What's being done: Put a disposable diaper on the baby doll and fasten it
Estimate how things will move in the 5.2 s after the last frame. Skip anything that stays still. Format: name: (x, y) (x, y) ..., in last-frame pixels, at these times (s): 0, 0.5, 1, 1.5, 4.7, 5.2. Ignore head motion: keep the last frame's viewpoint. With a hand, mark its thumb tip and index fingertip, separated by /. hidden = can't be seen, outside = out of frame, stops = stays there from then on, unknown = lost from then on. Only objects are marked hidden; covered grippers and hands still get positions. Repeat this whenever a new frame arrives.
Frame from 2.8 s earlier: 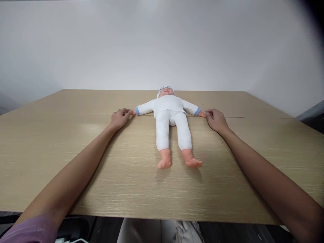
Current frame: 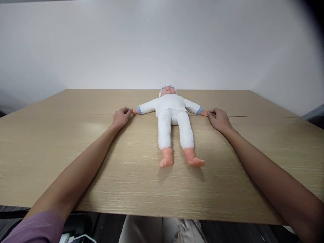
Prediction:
white disposable diaper: (184, 232) (184, 232) (184, 232) (184, 232) hidden (177, 224)
left hand: (132, 110)/(132, 113) (132, 109)/(131, 113) (127, 110)/(130, 114) (128, 133)/(125, 128) unknown
right hand: (208, 114)/(208, 114) (208, 113)/(209, 114) (211, 117)/(210, 117) (215, 137)/(215, 130) unknown

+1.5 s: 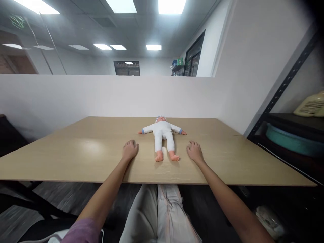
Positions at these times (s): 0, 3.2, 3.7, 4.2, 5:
white disposable diaper: (174, 216) hidden (164, 188) (165, 187) (162, 184)

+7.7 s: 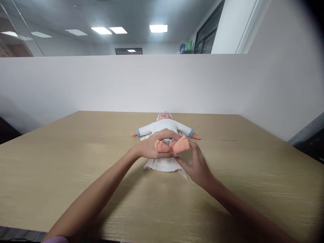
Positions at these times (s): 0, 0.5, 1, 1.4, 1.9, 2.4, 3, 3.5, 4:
baby doll in white outfit: (166, 130) (164, 135) (163, 136) (163, 136) (163, 134) (163, 134) (166, 139) (165, 147) (165, 153)
white disposable diaper: (166, 164) (166, 164) (166, 164) (166, 164) (165, 159) (166, 148) (168, 136) (166, 144) (167, 147)
left hand: (177, 157)/(183, 145) (148, 168)/(154, 158) (137, 170)/(153, 160) (138, 166)/(153, 163) (154, 168)/(156, 161) (155, 145)/(156, 147) (160, 122)/(161, 124) (161, 128)/(163, 131) (155, 124)/(154, 125)
right hand: (177, 156)/(184, 137) (190, 163)/(179, 156) (189, 166)/(180, 165) (189, 162)/(180, 163) (173, 173)/(171, 159) (178, 148)/(175, 150) (174, 124)/(171, 126) (173, 132)/(170, 134) (186, 139)/(187, 140)

